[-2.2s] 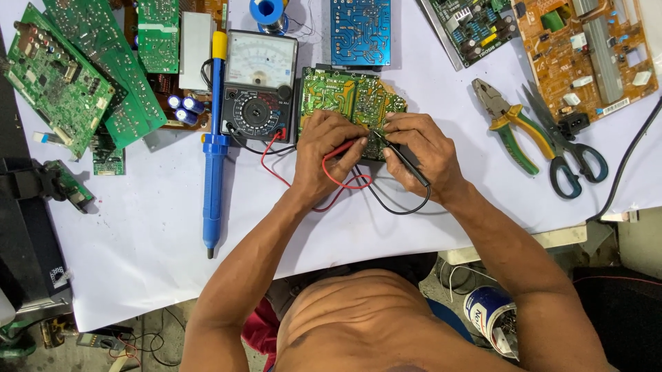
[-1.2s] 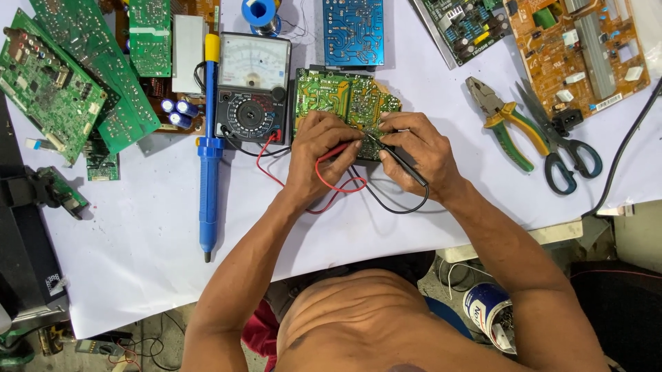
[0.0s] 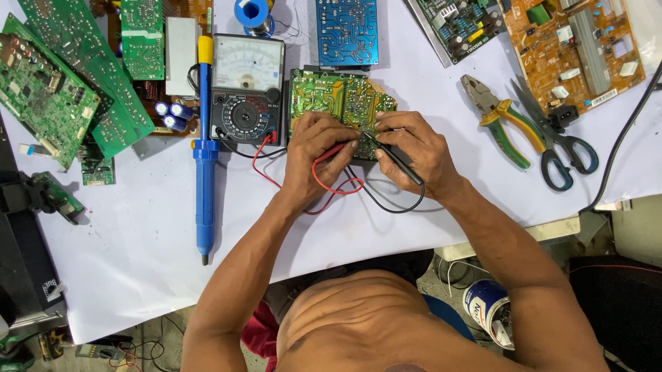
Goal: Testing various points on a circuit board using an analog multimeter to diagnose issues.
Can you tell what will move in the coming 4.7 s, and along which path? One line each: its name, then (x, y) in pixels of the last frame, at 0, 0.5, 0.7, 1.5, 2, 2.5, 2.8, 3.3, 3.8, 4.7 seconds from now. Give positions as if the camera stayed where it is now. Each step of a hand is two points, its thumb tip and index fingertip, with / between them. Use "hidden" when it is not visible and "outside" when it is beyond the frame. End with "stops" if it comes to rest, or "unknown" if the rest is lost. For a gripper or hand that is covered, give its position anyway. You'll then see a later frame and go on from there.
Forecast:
green and yellow circuit board: (340, 111) (341, 109) (339, 108) (341, 109) (340, 114) (358, 127) (376, 122) (369, 116) stops
red multimeter probe: (331, 152) (336, 146) (334, 147) (337, 145) (329, 148) (318, 159) (326, 154) stops
black multimeter probe: (399, 163) (395, 157) (396, 156) (398, 158) (410, 147) (403, 198) (398, 203) (406, 165) (413, 169) (412, 168)
left hand: (356, 141)/(359, 136) (359, 135)/(361, 125) (360, 133)/(361, 125) (361, 132)/(360, 120) (357, 143)/(354, 136) (349, 156)/(346, 151) (359, 150)/(355, 147) (354, 151)/(350, 145) (359, 150)/(355, 143) (358, 148)/(355, 138)
right hand: (375, 145)/(377, 139) (375, 139)/(377, 130) (378, 137)/(379, 129) (377, 138)/(379, 130) (384, 136)/(385, 125) (382, 182)/(384, 172) (377, 186)/(378, 177) (382, 147)/(383, 139) (387, 151)/(387, 147) (389, 149)/(390, 143)

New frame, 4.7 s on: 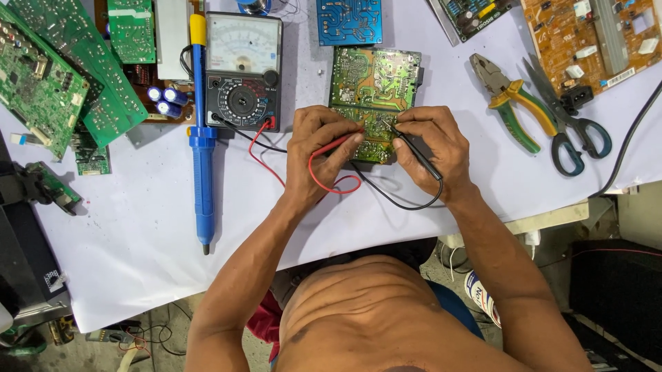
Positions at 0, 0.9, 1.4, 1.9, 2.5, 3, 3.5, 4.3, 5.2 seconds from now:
red multimeter probe: (332, 145) (343, 144) (344, 144) (343, 144) (348, 142) (331, 139) (321, 136) (323, 133) (325, 132)
black multimeter probe: (420, 157) (415, 155) (415, 156) (422, 154) (425, 152) (416, 157) (406, 157) stops
left hand: (363, 136)/(360, 126) (369, 132)/(369, 122) (368, 133)/(369, 123) (368, 133)/(369, 122) (372, 131)/(372, 120) (360, 132)/(358, 124) (353, 133)/(349, 132) (353, 133)/(349, 128) (353, 134)/(351, 124)
right hand: (396, 136)/(397, 130) (394, 134)/(393, 127) (395, 135)/(395, 128) (398, 134)/(401, 125) (400, 131)/(402, 125) (390, 137)/(392, 128) (378, 140)/(384, 134) (372, 144)/(374, 138) (372, 145)/(376, 141)

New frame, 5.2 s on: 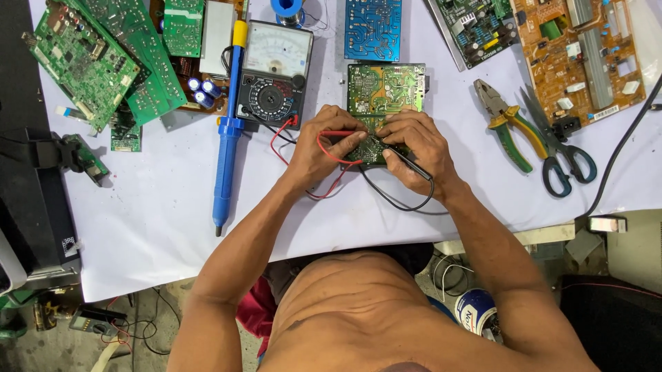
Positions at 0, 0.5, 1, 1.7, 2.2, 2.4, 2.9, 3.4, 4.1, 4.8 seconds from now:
red multimeter probe: (340, 133) (340, 132) (334, 131) (335, 131) (328, 126) (325, 126) (322, 121) stops
black multimeter probe: (408, 162) (410, 158) (409, 159) (408, 158) (410, 159) (407, 159) (404, 152) (397, 143) (395, 147) (402, 138)
left hand: (365, 137)/(364, 128) (367, 137)/(365, 129) (364, 136)/(362, 131) (363, 135)/(361, 131) (358, 129)/(355, 127) (355, 128)/(352, 124) (353, 123)/(349, 120) (349, 121)/(346, 118) (350, 126)/(350, 124) (353, 124)/(351, 120)
right hand: (382, 150)/(385, 146) (384, 147)/(387, 144) (383, 149)/(386, 143) (380, 146)/(384, 140) (380, 145)/(384, 141) (379, 145)/(382, 139) (380, 139)/(379, 131) (371, 129)/(369, 123) (372, 132)/(372, 127) (377, 129)/(375, 123)

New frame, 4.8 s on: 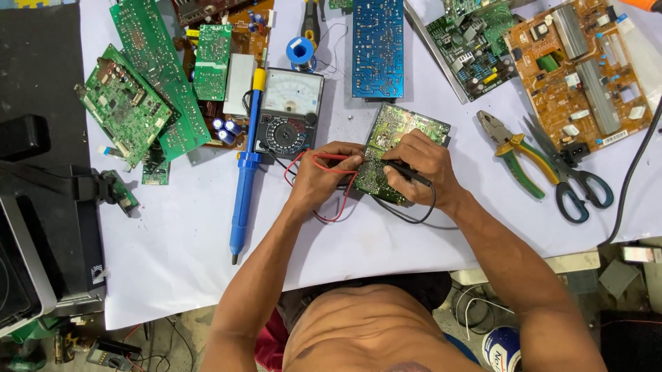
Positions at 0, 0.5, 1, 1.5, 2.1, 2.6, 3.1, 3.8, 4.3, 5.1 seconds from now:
black multimeter probe: (409, 173) (407, 180) (408, 183) (406, 177) (406, 184) (406, 181) (407, 186) (397, 181) (395, 188) (395, 190)
right hand: (384, 165)/(382, 159) (383, 169)/(380, 162) (383, 172)/(381, 165) (382, 168)/(379, 162) (381, 172)/(380, 165) (382, 170)/(378, 163) (380, 175)/(380, 168) (379, 165)/(378, 158) (372, 173)/(375, 166) (373, 176)/(372, 169)

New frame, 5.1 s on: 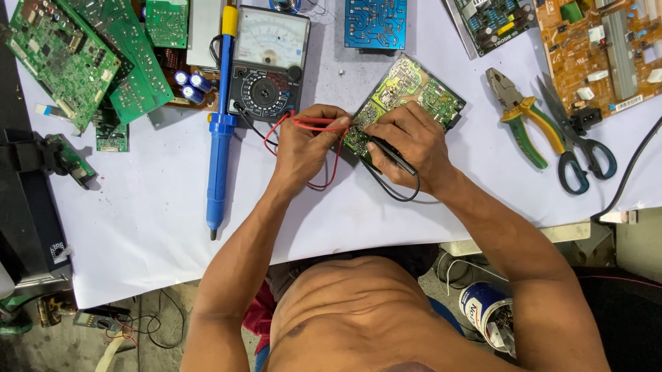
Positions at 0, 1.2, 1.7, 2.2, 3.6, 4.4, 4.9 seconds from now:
left hand: (350, 123)/(349, 123) (346, 122)/(346, 121) (342, 121)/(346, 122) (342, 121)/(346, 121) (347, 137)/(346, 138) (338, 123)/(341, 125) (340, 121)/(339, 120)

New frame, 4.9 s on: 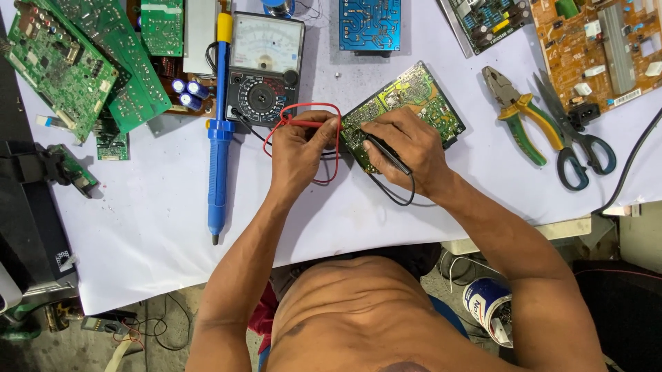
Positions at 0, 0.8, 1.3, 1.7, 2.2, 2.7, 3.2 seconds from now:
black multimeter probe: (389, 154) (386, 161) (387, 159) (390, 156) (384, 157) (408, 138) (393, 153)
right hand: (367, 139)/(364, 131) (362, 144)/(362, 135) (363, 141)/(360, 134) (366, 138)/(364, 127) (364, 136)/(364, 124) (386, 119)/(388, 107) (371, 141)/(371, 123)

